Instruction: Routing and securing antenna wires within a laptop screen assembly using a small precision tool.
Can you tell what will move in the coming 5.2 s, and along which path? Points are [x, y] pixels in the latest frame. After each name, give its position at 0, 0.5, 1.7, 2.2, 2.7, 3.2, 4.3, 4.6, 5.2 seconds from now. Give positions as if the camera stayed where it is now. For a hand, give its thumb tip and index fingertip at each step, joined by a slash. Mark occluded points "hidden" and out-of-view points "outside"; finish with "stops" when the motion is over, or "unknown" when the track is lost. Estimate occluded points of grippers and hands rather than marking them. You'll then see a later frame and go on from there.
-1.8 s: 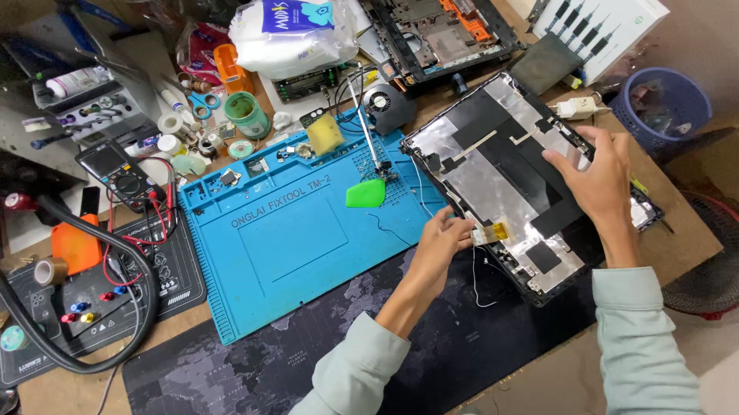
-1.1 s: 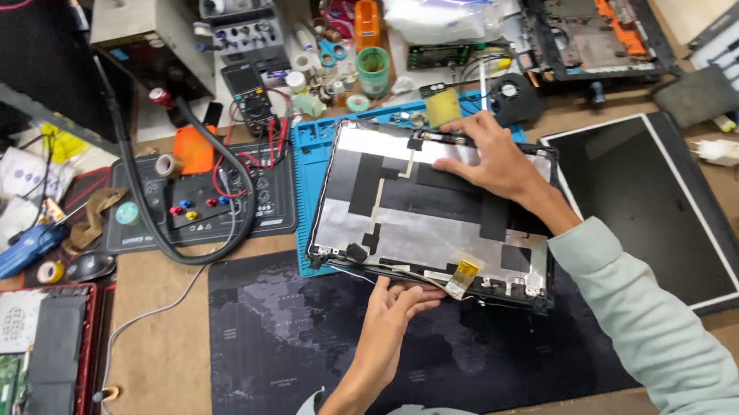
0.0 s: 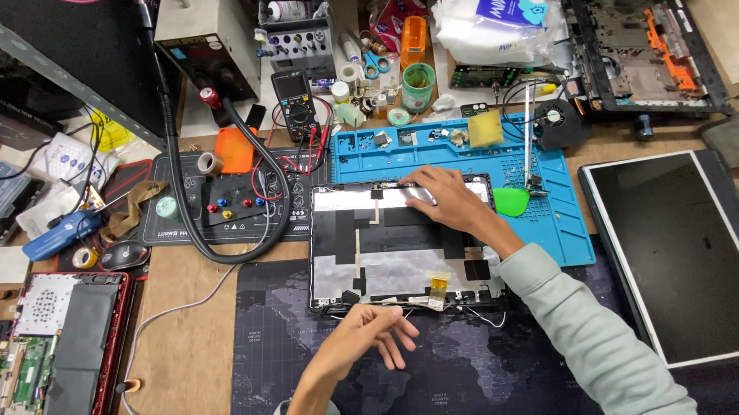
black laptop lid with foil lining and wires: [406, 244] [406, 242] [394, 241] [382, 244] [382, 244] [382, 244] [382, 244] [386, 239] [386, 239]
metal precision tweezers: hidden hidden hidden hidden hidden [345, 78] [550, 244] [550, 240] [535, 246]
left hand: [404, 309]/[417, 337] [369, 231]/[371, 219] [345, 228]/[333, 216] [327, 145]/[331, 138] [321, 138]/[328, 132] [331, 145]/[335, 135] [504, 276]/[502, 260] [485, 259]/[488, 258] [482, 246]/[484, 250]
right hand: [408, 202]/[402, 187] [503, 199]/[496, 183] [456, 177]/[453, 165] [331, 84]/[336, 70] [304, 40]/[306, 37] [353, 61]/[359, 63] [529, 241]/[523, 224] [528, 247]/[515, 237] [520, 253]/[518, 244]

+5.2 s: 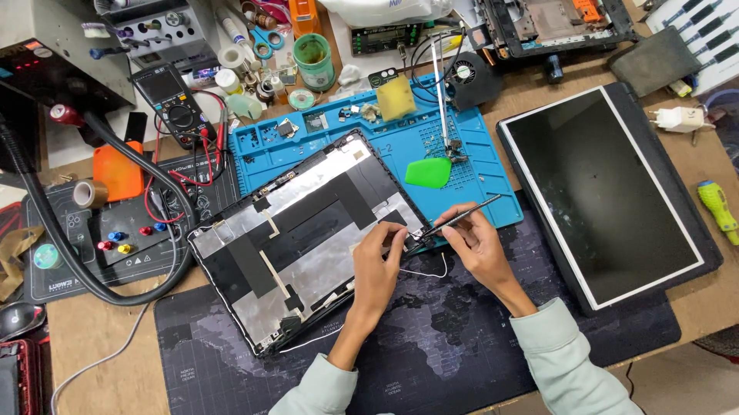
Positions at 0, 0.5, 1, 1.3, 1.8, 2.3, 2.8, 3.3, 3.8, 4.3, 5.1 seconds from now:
black laptop lid with foil lining and wires: [308, 240] [308, 240] [308, 239] [307, 238] [308, 238] [309, 240] [309, 242] [315, 239] [322, 245] [348, 300] [346, 306]
metal precision tweezers: [460, 217] [462, 215] [468, 212] [475, 210] [484, 211] [473, 212] [490, 237] [397, 294] [408, 282] [436, 241] [456, 207]
left hand: [405, 230]/[408, 233] [405, 219]/[408, 226] [420, 223]/[419, 216] [420, 229]/[419, 210] [419, 229]/[421, 209] [416, 231]/[414, 201] [335, 219]/[323, 188] [267, 181]/[272, 153] [281, 196]/[271, 182] [286, 293]/[266, 288] [274, 192]/[264, 192]
right hand: [446, 228]/[443, 219] [447, 226]/[443, 220] [451, 221]/[451, 218] [457, 219]/[460, 215] [463, 218]/[467, 215] [454, 219]/[458, 216] [478, 239]/[472, 235] [392, 299]/[384, 296] [402, 288]/[396, 283] [421, 248]/[418, 242] [433, 215]/[437, 214]

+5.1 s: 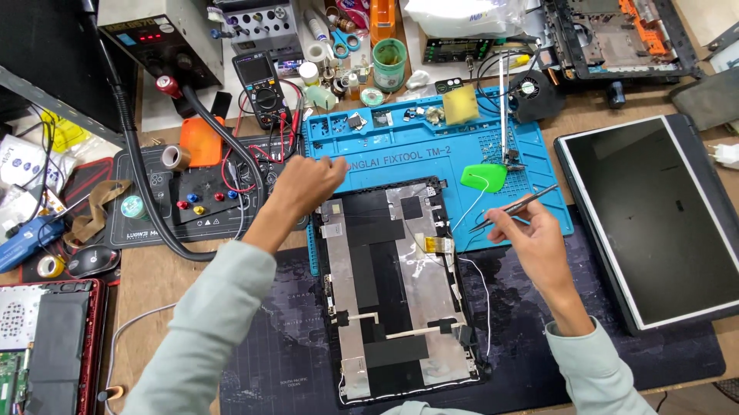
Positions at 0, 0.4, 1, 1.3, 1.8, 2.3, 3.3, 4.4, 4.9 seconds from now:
metal precision tweezers: [515, 207] [505, 173] [430, 168] [425, 171] [430, 167] [411, 166] [396, 170] [394, 160] [376, 178]
left hand: [339, 176]/[330, 176] [324, 184]/[325, 205] [373, 201]/[377, 189] [372, 202]/[376, 191] [366, 203]/[374, 194] [351, 201]/[361, 193] [345, 205]/[355, 196] [335, 203]/[348, 198] [316, 200]/[329, 190]
right hand: [492, 213]/[494, 213] [484, 180]/[491, 169] [423, 174]/[423, 167] [419, 177]/[420, 170] [418, 173]/[419, 169] [400, 174]/[399, 167] [385, 176]/[384, 174] [385, 169]/[385, 159] [368, 192]/[367, 184]

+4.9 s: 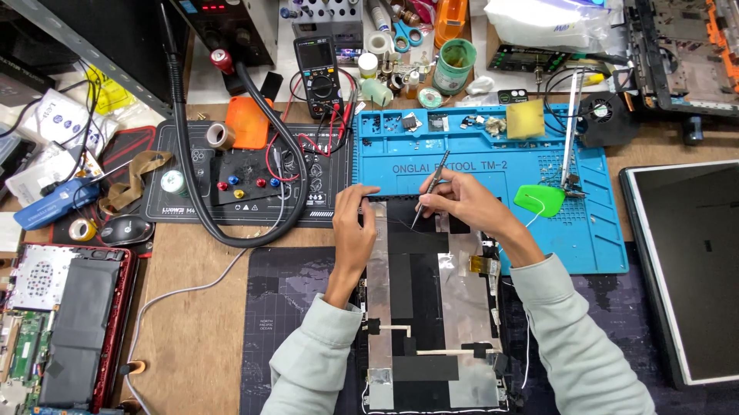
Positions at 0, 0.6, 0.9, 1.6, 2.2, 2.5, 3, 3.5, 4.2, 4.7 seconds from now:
metal precision tweezers: [431, 188] [414, 161] [410, 161] [397, 173] [411, 170] [413, 175] [486, 151] [485, 282] [488, 211] [487, 210]
left hand: [364, 201]/[380, 193] [342, 207]/[356, 197] [342, 213]/[351, 199] [347, 213]/[357, 199] [347, 214]/[356, 198] [346, 214]/[356, 199] [347, 219]/[356, 202] [417, 278]/[424, 266] [453, 313]/[445, 280] [397, 295]/[405, 271]
right hand: [421, 201]/[420, 192] [403, 171]/[403, 158] [399, 175]/[397, 162] [386, 187]/[385, 174] [399, 180]/[399, 171] [403, 185]/[401, 175] [473, 157]/[468, 152] [465, 299]/[481, 301] [472, 201]/[483, 217] [476, 220]/[472, 230]

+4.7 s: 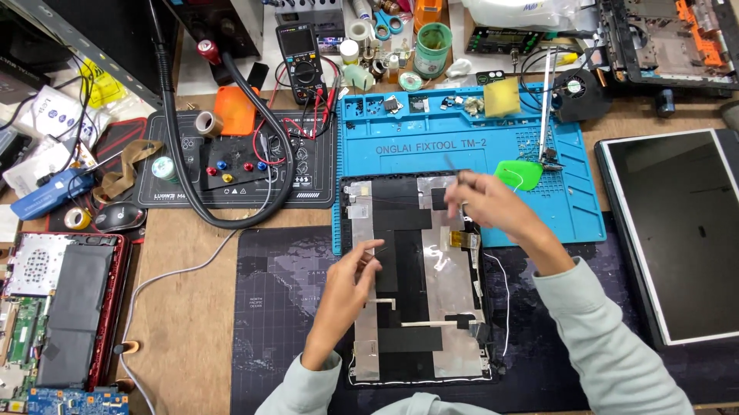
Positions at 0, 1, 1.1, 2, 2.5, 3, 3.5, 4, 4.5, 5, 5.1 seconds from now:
black laptop lid with foil lining and wires: [415, 277] [417, 276] [415, 277] [409, 225] [410, 237] [420, 250] [422, 248] [412, 251] [408, 254] stops
metal precision tweezers: [460, 180] [445, 165] [439, 163] [498, 160] [513, 312] [513, 307] [469, 191] [459, 187] [502, 196] [518, 198] [520, 201]
left hand: [376, 266]/[384, 243] [344, 256]/[325, 270] [364, 272]/[335, 277] [373, 181]/[345, 182] [447, 189]/[428, 166] [458, 209]/[452, 180] [310, 226]/[289, 217] [312, 209]/[304, 200] [361, 190]/[339, 164] [457, 221]/[455, 219] [458, 219]/[454, 218]
right hand: [450, 190]/[446, 201] [433, 179]/[442, 182] [428, 176]/[433, 169] [486, 167]/[491, 169] [495, 315]/[495, 292] [498, 313]/[510, 295] [453, 191]/[462, 192] [454, 195]/[460, 194] [495, 203]/[488, 195] [512, 203]/[518, 192] [513, 206]/[521, 197]

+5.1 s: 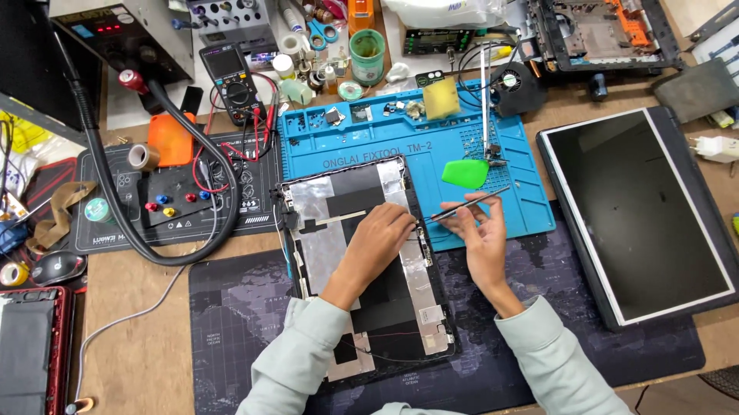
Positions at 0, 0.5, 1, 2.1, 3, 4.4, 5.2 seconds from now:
metal precision tweezers: [470, 203] [459, 221] [451, 226] [449, 228] [450, 230] [456, 207] [449, 202]
left hand: [415, 226]/[412, 225] [416, 225]/[413, 223] [416, 224]/[414, 223] [415, 222]/[413, 223] [416, 221]/[412, 222] [383, 241]/[393, 231] [378, 241]/[388, 229]
right hand: [464, 209]/[470, 198] [446, 223]/[459, 217] [444, 228]/[449, 225] [440, 229]/[449, 225] [438, 227]/[444, 226] [439, 210]/[456, 202] [433, 204]/[450, 196]

